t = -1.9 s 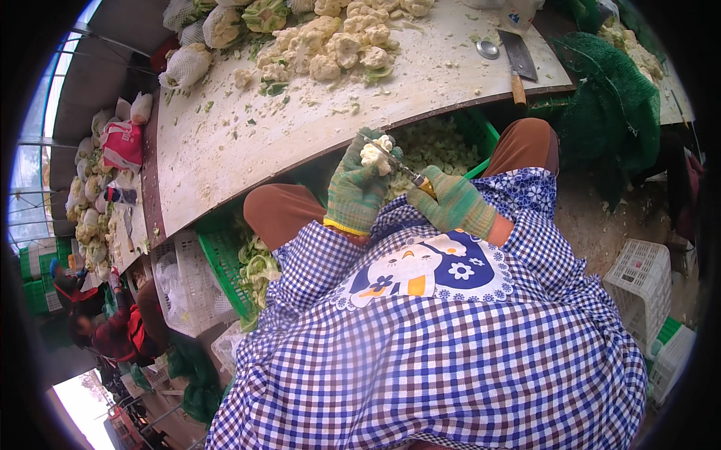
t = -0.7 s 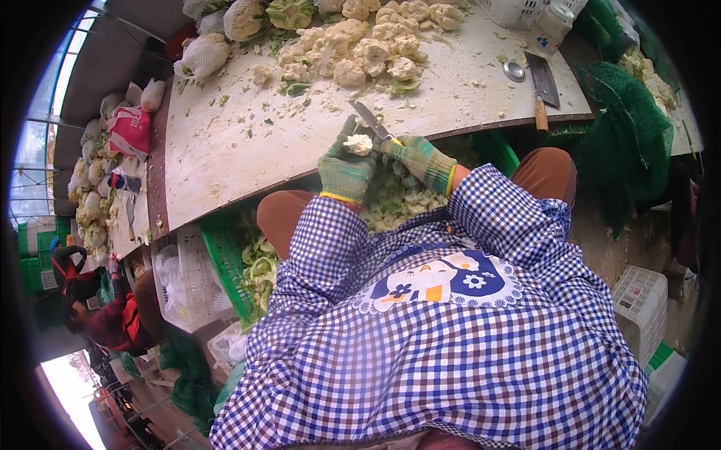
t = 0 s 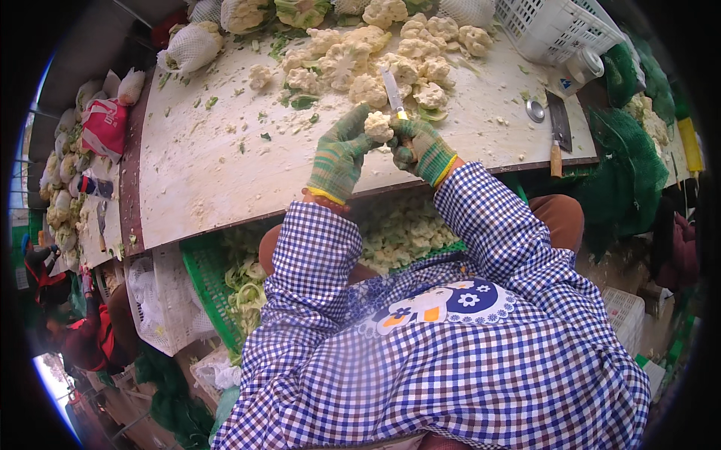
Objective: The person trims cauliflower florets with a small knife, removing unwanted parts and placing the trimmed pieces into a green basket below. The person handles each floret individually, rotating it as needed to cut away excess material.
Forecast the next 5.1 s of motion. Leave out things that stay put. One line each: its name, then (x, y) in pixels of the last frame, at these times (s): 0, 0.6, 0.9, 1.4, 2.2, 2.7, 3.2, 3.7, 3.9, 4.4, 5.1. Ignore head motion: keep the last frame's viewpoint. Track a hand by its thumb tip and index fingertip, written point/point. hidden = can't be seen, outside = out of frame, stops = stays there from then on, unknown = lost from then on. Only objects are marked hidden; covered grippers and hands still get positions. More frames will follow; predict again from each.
small knife with yellow handle: (397, 101) (407, 121) (411, 156) (417, 176) (441, 200) (453, 200) (466, 223) (481, 198) (483, 196) (480, 181) (493, 150)
small cauliflower floret: (379, 126) (380, 128) (383, 133) (387, 140) (416, 212) hidden hidden hidden hidden hidden hidden
large cauliflower floret: (430, 96) (430, 96) (430, 96) (430, 96) (430, 96) (430, 96) (430, 96) (430, 96) (430, 96) (449, 123) (487, 192)
left hand: (371, 131)/(366, 109) (368, 138)/(376, 125) (364, 136)/(375, 126) (371, 143)/(381, 134) (415, 202)/(418, 200) (364, 132)/(358, 117) (445, 216)/(460, 203) (427, 139)/(435, 122) (377, 140)/(378, 126) (408, 139)/(416, 113) (454, 188)/(451, 150)
right hand: (392, 119)/(389, 125) (403, 156)/(411, 155) (412, 189)/(426, 177) (417, 203)/(429, 190) (441, 228)/(442, 229) (456, 228)/(461, 226) (473, 236)/(476, 227) (491, 220)/(497, 212) (492, 219)/(499, 211) (489, 206)/(489, 198) (476, 191)/(468, 173)

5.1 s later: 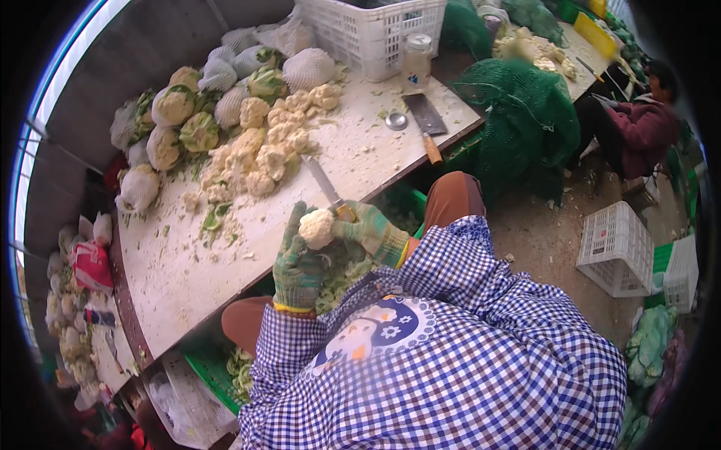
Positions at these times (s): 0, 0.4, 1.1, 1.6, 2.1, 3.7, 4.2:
small knife with yellow handle: (330, 191) (316, 231) (351, 270) (369, 278) (354, 280) (358, 269) (357, 269)
large cauliflower floret: (317, 228) (311, 249) (299, 267) (305, 282) (311, 282) (316, 265) (318, 264)
left hand: (300, 237)/(301, 209) (283, 262)/(308, 237) (265, 274)/(290, 244) (266, 275)/(303, 256) (294, 283)/(315, 255) (307, 278)/(316, 243) (311, 272)/(314, 247)
right hand: (327, 229)/(324, 218) (326, 265)/(321, 244) (372, 290)/(378, 275) (379, 293)/(383, 276) (374, 297)/(374, 283) (374, 283)/(379, 285) (376, 286)/(380, 276)

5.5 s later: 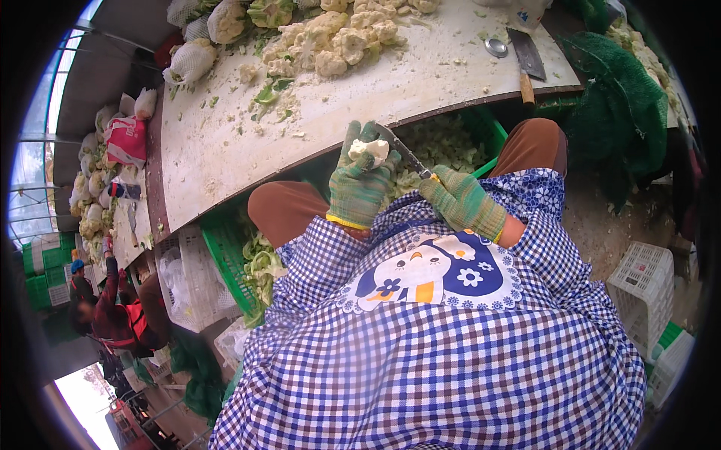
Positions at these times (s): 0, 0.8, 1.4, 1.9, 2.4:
small knife with yellow handle: (412, 161) (416, 157) (416, 183) (417, 161) (440, 139)
large cauliflower floret: (368, 152) (366, 158) (390, 169) (397, 168) hidden
left hand: (366, 156)/(358, 124) (362, 159)/(387, 130) (379, 177)/(396, 146) (394, 182)/(404, 143) (354, 113)/(340, 90)
right hand: (421, 193)/(422, 190) (431, 180)/(426, 191) (431, 205)/(438, 189) (428, 176)/(429, 192) (445, 159)/(446, 172)

